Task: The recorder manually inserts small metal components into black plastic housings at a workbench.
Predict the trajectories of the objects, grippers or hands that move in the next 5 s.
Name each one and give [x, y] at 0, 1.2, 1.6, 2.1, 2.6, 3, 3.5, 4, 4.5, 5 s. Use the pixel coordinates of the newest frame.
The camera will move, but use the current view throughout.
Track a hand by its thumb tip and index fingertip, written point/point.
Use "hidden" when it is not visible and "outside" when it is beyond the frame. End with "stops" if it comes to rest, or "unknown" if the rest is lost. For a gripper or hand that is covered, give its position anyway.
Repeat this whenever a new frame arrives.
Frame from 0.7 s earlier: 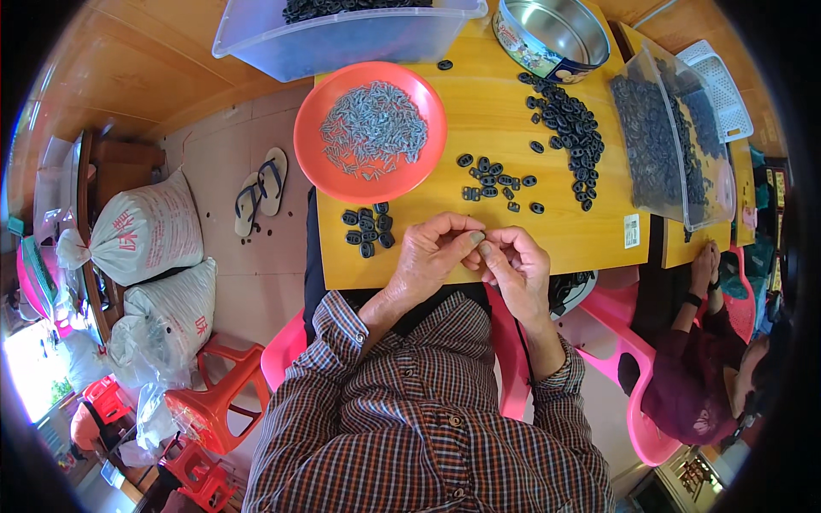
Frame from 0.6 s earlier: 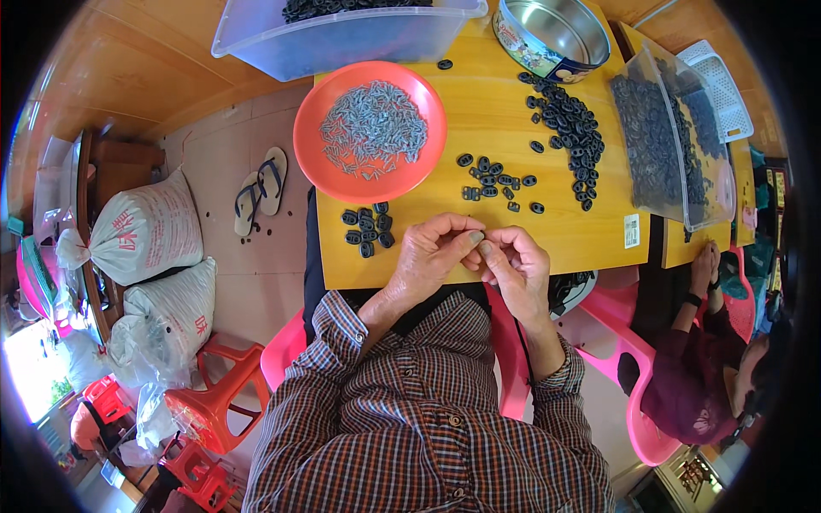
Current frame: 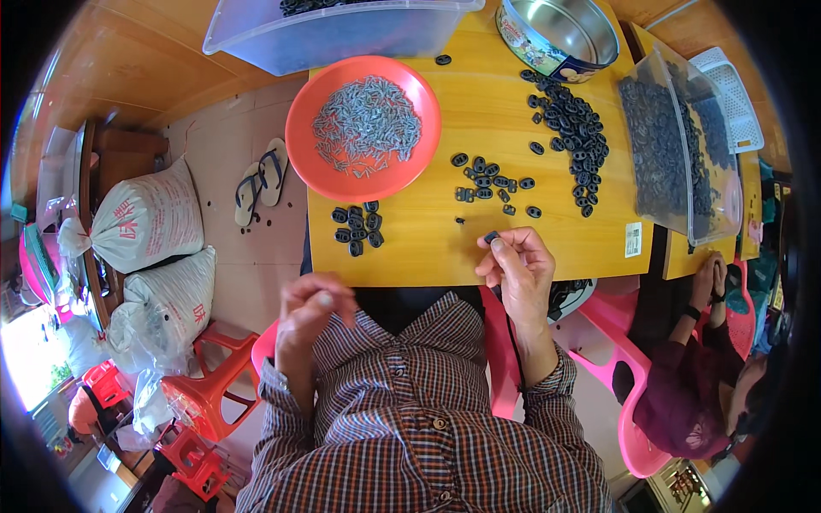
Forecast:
small black plastic housing: [491, 237] [491, 234] [491, 233] [494, 236] [490, 231] [491, 237] [458, 254] [448, 251] stops
left hand: [338, 298]/[349, 294] [306, 310]/[303, 307] [297, 296]/[293, 296] [311, 316]/[307, 317] [307, 294]/[304, 302] [304, 284]/[300, 279] [438, 263]/[446, 243] [437, 251]/[445, 248] stops
right hand: [499, 241]/[496, 239] [499, 239]/[497, 222] [499, 238]/[498, 221] [500, 240]/[498, 228] [499, 236]/[499, 219] [497, 243]/[501, 226] [469, 262]/[475, 240] [460, 251]/[457, 244] [459, 249]/[457, 243] [454, 252]/[458, 253]

